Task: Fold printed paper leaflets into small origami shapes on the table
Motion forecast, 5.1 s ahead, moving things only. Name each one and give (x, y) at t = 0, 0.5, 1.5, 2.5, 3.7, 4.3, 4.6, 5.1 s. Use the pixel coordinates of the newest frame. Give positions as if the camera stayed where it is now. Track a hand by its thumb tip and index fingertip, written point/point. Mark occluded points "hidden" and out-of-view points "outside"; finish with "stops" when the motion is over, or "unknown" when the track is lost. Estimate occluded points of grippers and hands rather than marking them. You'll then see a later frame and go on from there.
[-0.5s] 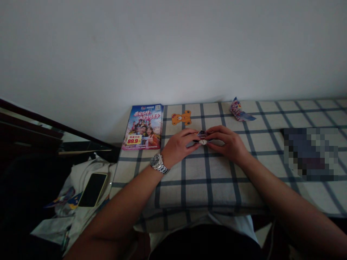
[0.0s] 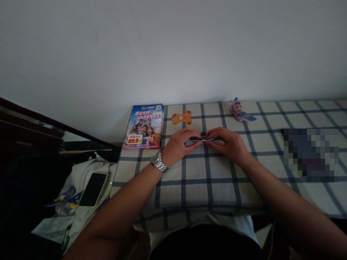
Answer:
left hand: (200, 143)/(201, 139) (201, 140)/(200, 134) (201, 139)/(201, 136) (201, 136)/(198, 143) (203, 140)/(200, 141) stops
right hand: (207, 143)/(207, 141) (207, 141)/(213, 132) (208, 138)/(209, 136) (209, 144)/(206, 142) (209, 141)/(210, 140) (207, 143)/(206, 140) (208, 141)/(205, 138) (209, 141)/(207, 137)

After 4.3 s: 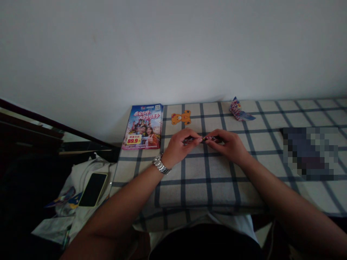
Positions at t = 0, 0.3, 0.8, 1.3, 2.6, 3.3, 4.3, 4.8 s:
left hand: (202, 140)/(201, 141) (201, 138)/(199, 140) (201, 139)/(200, 140) (203, 141)/(202, 141) (202, 141)/(201, 141) (201, 140)/(201, 139) (200, 138)/(199, 139) (196, 135)/(199, 132)
right hand: (207, 143)/(206, 140) (208, 141)/(205, 137) (209, 141)/(206, 137) (206, 144)/(203, 140) (207, 142)/(205, 139) (207, 140)/(207, 138) (208, 138)/(207, 137) (210, 133)/(209, 134)

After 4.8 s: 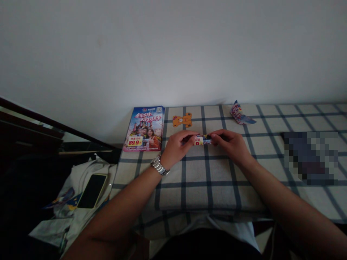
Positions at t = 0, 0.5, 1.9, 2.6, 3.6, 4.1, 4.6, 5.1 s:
left hand: (197, 137)/(200, 135) (196, 136)/(198, 137) (201, 141)/(203, 139) (201, 142)/(201, 139) (206, 146)/(205, 141) (206, 146)/(205, 141) (204, 146)/(204, 140) (202, 148)/(205, 135)
right hand: (211, 136)/(209, 136) (210, 138)/(207, 134) (208, 141)/(207, 134) (208, 141)/(207, 133) (206, 142)/(208, 139) (206, 143)/(208, 140) stops

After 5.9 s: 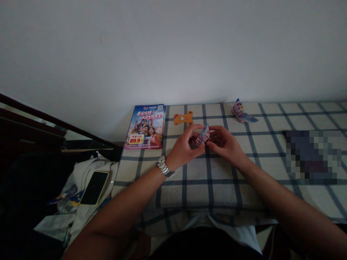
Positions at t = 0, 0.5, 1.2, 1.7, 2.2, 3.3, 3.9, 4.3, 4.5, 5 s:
left hand: (204, 147)/(205, 129) (205, 148)/(206, 130) (204, 138)/(205, 127) (204, 138)/(205, 127) (205, 138)/(206, 127) (203, 143)/(207, 136) (199, 139)/(197, 126) (197, 136)/(196, 129) (193, 131)/(194, 129) (193, 132)/(194, 129)
right hand: (206, 145)/(208, 131) (206, 144)/(207, 132) (205, 145)/(205, 129) (207, 144)/(205, 128) (207, 144)/(204, 128) (211, 137)/(210, 126) (215, 133)/(216, 129) (217, 133)/(219, 128) (216, 134)/(217, 129) (222, 130)/(220, 127)

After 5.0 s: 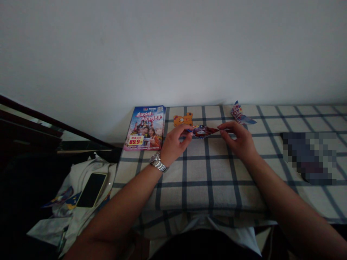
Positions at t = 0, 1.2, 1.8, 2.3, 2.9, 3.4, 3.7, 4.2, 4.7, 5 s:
folded leaflet paper boat: (202, 131) (201, 130) (203, 134) (204, 135) (205, 135) (206, 133) (206, 134) (206, 135) stops
folded leaflet paper boat: (239, 115) (217, 121) (206, 129) (207, 129) (208, 131) (215, 122) (212, 124) (209, 129) (209, 132) (208, 133)
left hand: (193, 134)/(194, 131) (191, 133)/(192, 127) (192, 134)/(193, 127) (193, 134)/(194, 129) (196, 137)/(198, 127) (196, 135)/(197, 123) (196, 135)/(199, 128) (197, 136)/(198, 130) (197, 136)/(199, 127) (197, 138)/(198, 132)
right hand: (221, 132)/(220, 129) (227, 129)/(227, 126) (215, 140)/(212, 136) (220, 138)/(221, 125) (219, 139)/(218, 137) (228, 128)/(229, 126) (225, 129)/(227, 125) (222, 132)/(222, 129) (221, 136)/(220, 133) (219, 138)/(218, 136)

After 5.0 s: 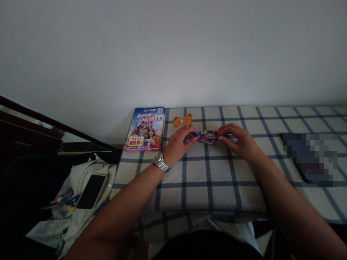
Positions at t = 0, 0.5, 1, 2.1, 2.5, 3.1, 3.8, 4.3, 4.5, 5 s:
left hand: (196, 139)/(198, 133) (195, 137)/(198, 133) (195, 135)/(196, 134) (196, 135)/(194, 131) (197, 135)/(194, 130) (202, 147)/(201, 132) (204, 149)/(203, 136) (203, 150)/(202, 137) (203, 150)/(202, 137) (202, 147)/(202, 135)
right hand: (219, 139)/(218, 137) (219, 138)/(215, 133) (216, 141)/(211, 132) (214, 142)/(212, 127) (214, 144)/(211, 130) (211, 149)/(210, 133) (210, 151)/(210, 139) (211, 150)/(210, 140) (211, 150)/(210, 140) (215, 144)/(214, 132)

